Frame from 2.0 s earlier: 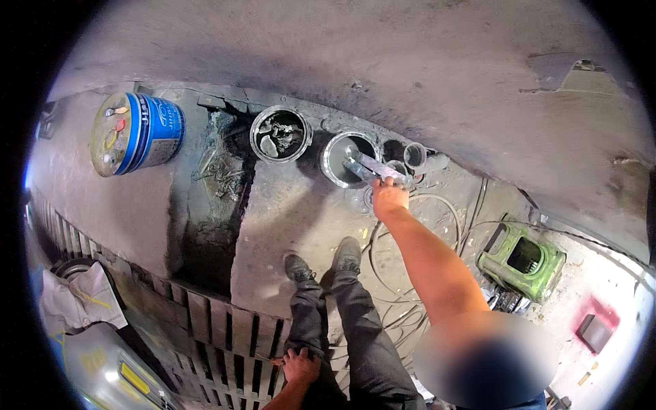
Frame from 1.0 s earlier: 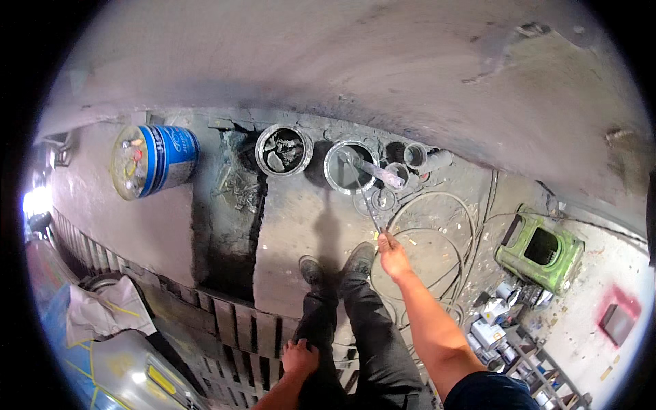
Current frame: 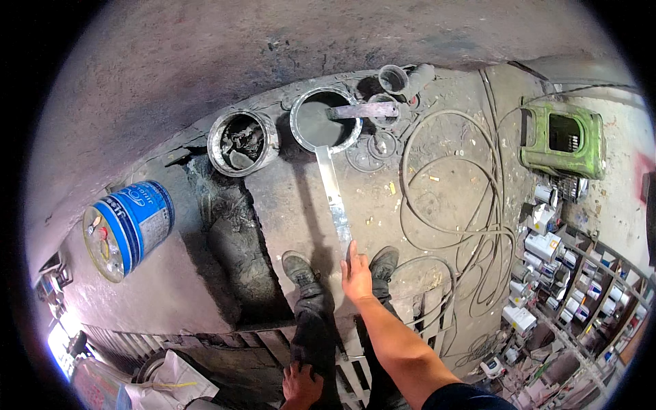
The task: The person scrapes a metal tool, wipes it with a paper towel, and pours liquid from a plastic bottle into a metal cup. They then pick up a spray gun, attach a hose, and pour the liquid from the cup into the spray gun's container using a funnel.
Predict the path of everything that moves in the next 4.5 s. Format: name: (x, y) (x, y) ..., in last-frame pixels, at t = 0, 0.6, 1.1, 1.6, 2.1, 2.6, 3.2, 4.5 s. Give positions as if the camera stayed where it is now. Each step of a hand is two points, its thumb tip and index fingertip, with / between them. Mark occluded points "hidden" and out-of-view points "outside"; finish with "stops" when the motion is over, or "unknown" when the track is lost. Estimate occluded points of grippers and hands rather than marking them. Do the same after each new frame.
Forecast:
long flat metal stirring stick: (334, 201) (332, 179) (340, 167) (365, 216) (364, 175) (368, 156) (369, 170) (303, 163)
right hand: (343, 264)/(356, 242) (351, 243)/(351, 229) (359, 211)/(356, 221) (382, 257)/(378, 267) (383, 217)/(384, 221) (392, 205)/(403, 190) (391, 215)/(400, 200) (286, 212)/(298, 206)

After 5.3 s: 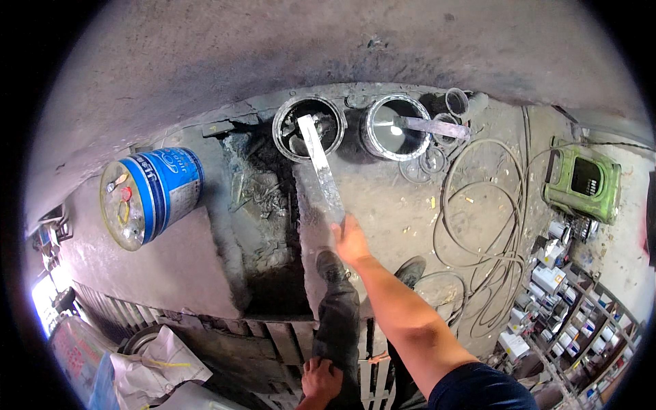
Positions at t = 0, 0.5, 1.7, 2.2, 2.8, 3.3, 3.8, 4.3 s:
long flat metal stirring stick: (324, 172) (345, 212) (494, 307) (577, 350) (582, 328) (593, 327) (586, 331) (584, 322)
left hand: (337, 368)/(329, 362) (338, 370)/(332, 362) (348, 379)/(336, 358) (458, 364)/(445, 347) (552, 266)/(542, 254) (579, 229)/(570, 218) (597, 263)/(592, 252) (610, 237)/(606, 231)
right hand: (335, 226)/(343, 217) (367, 268)/(370, 256) (488, 363)/(471, 358) (551, 393)/(545, 385) (569, 351)/(567, 350) (588, 344)/(585, 343) (581, 344)/(580, 343) (582, 333)/(581, 332)

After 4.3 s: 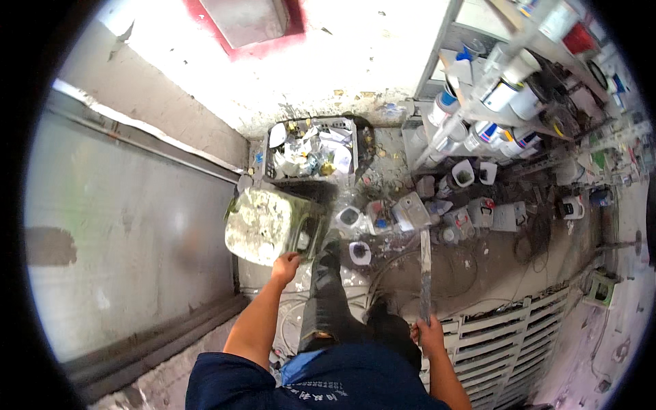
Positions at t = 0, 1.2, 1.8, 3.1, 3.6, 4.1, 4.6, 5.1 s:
long flat metal stirring stick: (425, 279) (380, 246) (360, 166) (344, 276) (358, 243) (367, 280) (345, 273) (365, 292)
white paper towel: hidden (310, 129) (341, 171) (309, 202) (333, 214) (302, 189) (328, 249) (284, 201)
left hand: (298, 258)/(296, 256) (303, 135)/(300, 133) (340, 168)/(342, 163) (284, 192)/(303, 182) (310, 215)/(328, 201) (282, 197)/(303, 180) (299, 246)/(326, 222) (261, 213)/(286, 189)
right hand: (419, 321)/(418, 321) (364, 270)/(364, 274) (359, 231)/(372, 210) (367, 355)/(375, 332) (368, 326)/(375, 302) (374, 356)/(373, 338) (364, 339)/(360, 333) (378, 365)/(376, 348)

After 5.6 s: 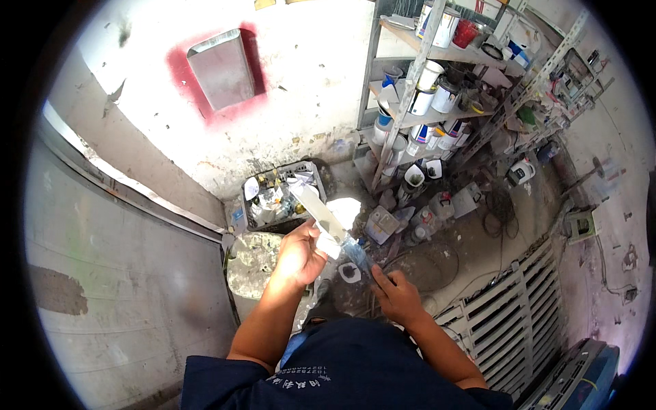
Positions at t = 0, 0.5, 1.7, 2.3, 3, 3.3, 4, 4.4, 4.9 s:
long flat metal stirring stick: (341, 238) (356, 248) (389, 240) (360, 230) (359, 237) (356, 238) (365, 241) (368, 241) (362, 241)
white paper towel: (336, 223) (337, 223) (340, 195) (332, 203) (323, 207) (331, 208) (346, 219) (320, 203) (340, 218)
left hand: (315, 228)/(329, 210) (317, 223)/(331, 207) (326, 205)/(329, 194) (326, 200)/(329, 195) (315, 196)/(317, 194) (325, 197)/(325, 192) (344, 222)/(348, 213) (319, 209)/(323, 198) (337, 214)/(343, 204)
right hand: (376, 290)/(373, 267) (387, 301)/(385, 279) (414, 291)/(400, 284) (391, 297)/(386, 277) (393, 298)/(385, 280) (387, 299)/(383, 279) (391, 302)/(384, 284) (394, 293)/(385, 281) (390, 301)/(380, 286)

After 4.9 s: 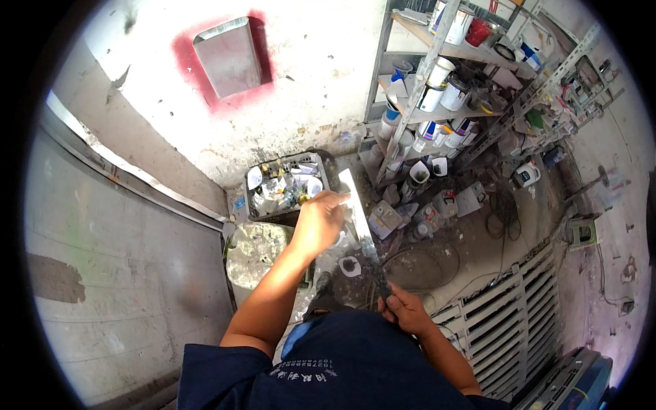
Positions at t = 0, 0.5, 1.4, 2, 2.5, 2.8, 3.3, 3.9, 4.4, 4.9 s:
long flat metal stirring stick: (365, 237) (373, 232) (371, 237) (405, 246) (464, 313) (496, 347) (532, 332) (532, 245) (525, 214) (491, 213)
white paper towel: (343, 212) (358, 225) (259, 254) hidden hidden hidden hidden hidden hidden hidden
left hand: (340, 208)/(347, 198) (351, 228)/(360, 220) (254, 250)/(254, 247) (264, 202)/(270, 196) (356, 232)/(355, 243) (407, 280)/(401, 282) (423, 300)/(416, 292) (434, 297)/(416, 295) (440, 289)/(423, 291) (422, 251)/(411, 250)
right hand: (390, 299)/(381, 283) (397, 291)/(388, 278) (392, 274)/(382, 278) (413, 276)/(405, 278) (464, 332)/(465, 322) (495, 350)/(495, 345) (540, 335)/(538, 338) (546, 248)/(542, 250) (528, 216)/(530, 213) (499, 213)/(498, 212)

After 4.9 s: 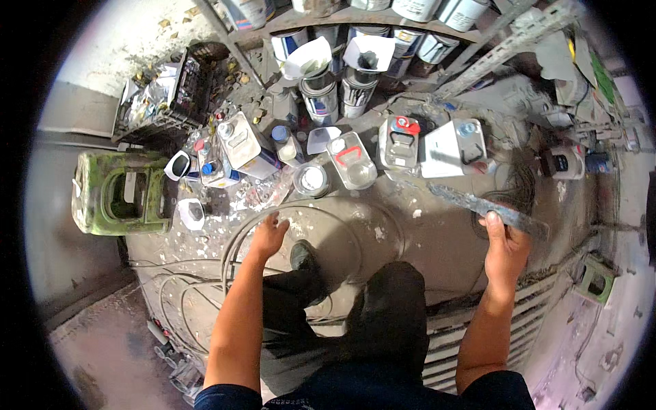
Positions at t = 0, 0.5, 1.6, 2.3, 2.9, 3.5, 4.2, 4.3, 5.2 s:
long flat metal stirring stick: (466, 201) (357, 176) (320, 170) (322, 170) (322, 177) (327, 166) (328, 169) (328, 175) (332, 182)
left hand: (290, 224)/(278, 214) (319, 209)/(291, 190) (326, 192)/(302, 178) (326, 190)/(303, 175) (328, 190)/(304, 175) (331, 186)/(307, 171) (322, 190)/(299, 168) (320, 192)/(298, 168) (321, 200)/(299, 162)
right hand: (490, 214)/(490, 210) (368, 180)/(370, 174) (323, 176)/(327, 168) (327, 175)/(331, 165) (326, 179)/(329, 169) (328, 174)/(334, 166) (341, 169)/(346, 163) (338, 177)/(343, 169) (341, 182)/(350, 171)

